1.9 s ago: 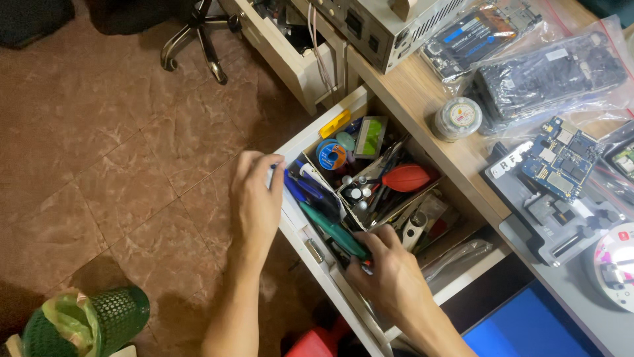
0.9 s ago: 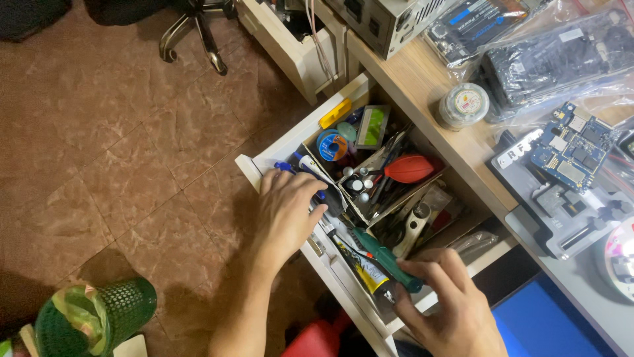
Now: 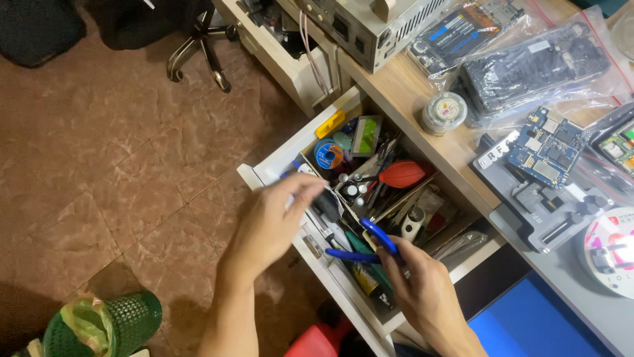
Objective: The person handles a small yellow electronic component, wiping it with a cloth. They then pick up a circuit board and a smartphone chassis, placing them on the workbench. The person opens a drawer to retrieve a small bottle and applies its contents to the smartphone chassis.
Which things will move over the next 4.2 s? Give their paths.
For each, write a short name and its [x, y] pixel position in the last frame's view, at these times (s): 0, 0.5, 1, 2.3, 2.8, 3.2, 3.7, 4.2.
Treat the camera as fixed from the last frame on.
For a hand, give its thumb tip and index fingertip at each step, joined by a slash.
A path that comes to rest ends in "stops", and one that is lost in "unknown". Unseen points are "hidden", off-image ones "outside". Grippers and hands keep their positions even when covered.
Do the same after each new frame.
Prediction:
blue-handled pliers: [369, 246] [367, 246] [389, 233] [344, 203] [357, 260] [342, 228] [415, 210] [415, 210]
blue and white glue tube: [307, 173] [314, 178] [331, 192] [297, 201] [354, 229] [338, 213] stops
bundle of small red-striped zip bags: hidden hidden hidden hidden hidden hidden [314, 182] [312, 161]
left hand: [320, 199]/[325, 193] [311, 205]/[303, 202] [319, 216]/[303, 215] [320, 265]/[331, 270] [313, 192]/[307, 197] [312, 185]/[313, 186] [303, 177]/[300, 174] [299, 178]/[308, 163]
right hand: [380, 257]/[375, 246] [375, 261]/[368, 248] [391, 250]/[383, 240] [346, 217]/[333, 213] [367, 278]/[375, 263] [351, 260]/[356, 237] [314, 300]/[304, 256] [335, 278]/[320, 251]

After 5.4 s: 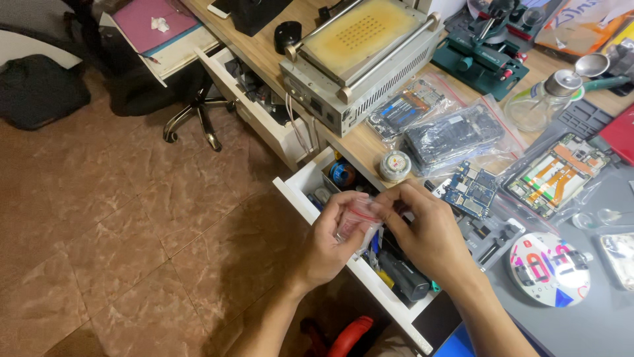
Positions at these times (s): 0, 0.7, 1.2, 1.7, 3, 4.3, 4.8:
bundle of small red-striped zip bags: [358, 220] [343, 205] [326, 190] [340, 203] hidden hidden hidden
single small clear zip bag: hidden [403, 202] [347, 301] hidden outside outside outside
left hand: [364, 226]/[363, 196] [346, 208]/[337, 200] [326, 192]/[321, 174] [346, 205]/[345, 193] outside outside outside
right hand: [372, 207]/[376, 203] [417, 205]/[417, 206] [344, 310]/[349, 316] [362, 305]/[366, 307] outside outside outside

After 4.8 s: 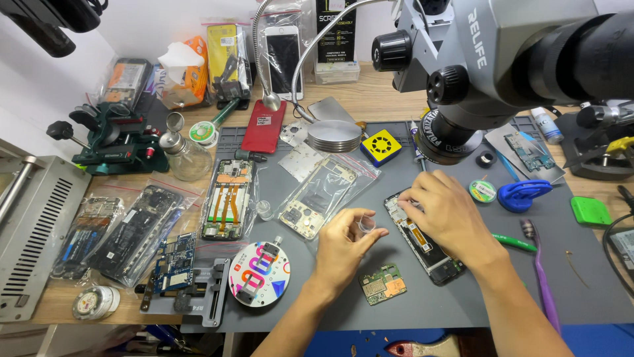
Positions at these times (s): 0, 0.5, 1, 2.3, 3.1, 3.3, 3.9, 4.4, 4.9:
black smartphone chassis with orange flex cable: [424, 239] [402, 229] [402, 229] [402, 229] [421, 236] [422, 237] [409, 245] [411, 246] [411, 254]
left hand: [388, 231]/[375, 216] [383, 232]/[376, 217] [381, 228]/[376, 215] [389, 234]/[377, 209] [385, 232]/[379, 210] [384, 230]/[375, 207] [376, 224]/[360, 194] [379, 226]/[365, 197] [381, 230]/[374, 209]
right hand: [401, 205]/[405, 204] [379, 220]/[370, 216] [384, 221]/[373, 213] [395, 213]/[395, 212] [423, 198]/[423, 192] [425, 199]/[422, 193] [399, 212]/[394, 204] [399, 209]/[399, 207] [381, 212]/[373, 211]

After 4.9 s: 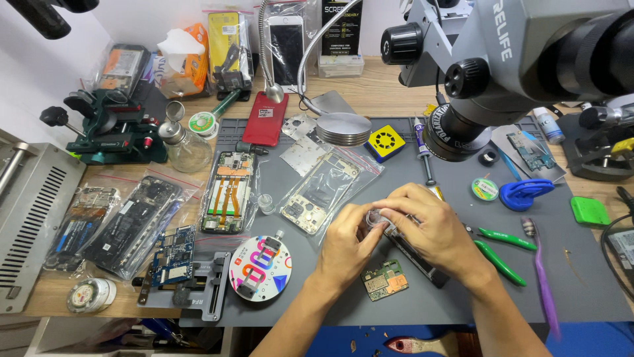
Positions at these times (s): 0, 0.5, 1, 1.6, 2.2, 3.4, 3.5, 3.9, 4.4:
single small clear zip bag: [374, 219] [367, 215] [371, 216] [372, 218] [379, 220] [387, 225] [401, 231] [444, 252] [423, 249]
left hand: [383, 225]/[376, 204] [380, 220]/[368, 201] [381, 222]/[371, 203] [384, 225]/[374, 208] [378, 215]/[380, 212] [375, 219]/[377, 215] [372, 218]/[374, 200] [364, 216]/[373, 206] [365, 220]/[376, 212]
right hand: [385, 207]/[376, 206] [390, 206]/[395, 203] [381, 206]/[378, 204] [386, 210]/[386, 214] [385, 220]/[388, 214] [393, 232]/[395, 231] [413, 239]/[412, 237] [443, 259]/[440, 251] [429, 262]/[428, 254]

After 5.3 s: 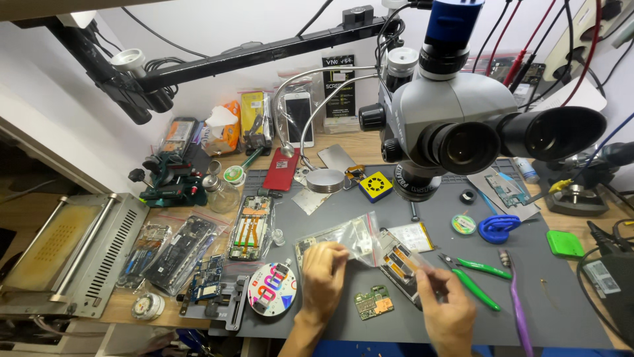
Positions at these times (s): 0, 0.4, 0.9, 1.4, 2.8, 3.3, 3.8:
single small clear zip bag: [420, 263] [382, 248] hidden hidden hidden hidden hidden
clear zip bag with pale phone frame: [339, 245] [335, 251] [319, 242] [319, 229] [321, 219] stops
small green circuit board: [373, 302] [373, 302] [373, 302] [373, 302] [371, 305] [329, 267] [319, 230]
left hand: [348, 252]/[345, 256] [343, 262]/[338, 273] [335, 263]/[315, 255] [332, 262]/[291, 234] [293, 309]/[274, 260] [298, 290]/[266, 253] [297, 291]/[268, 255]
right hand: [421, 274]/[424, 268] [375, 246]/[374, 242] [347, 253]/[340, 235] [351, 244]/[353, 212] [383, 317]/[372, 284] [336, 280]/[336, 251] [337, 247]/[338, 225]

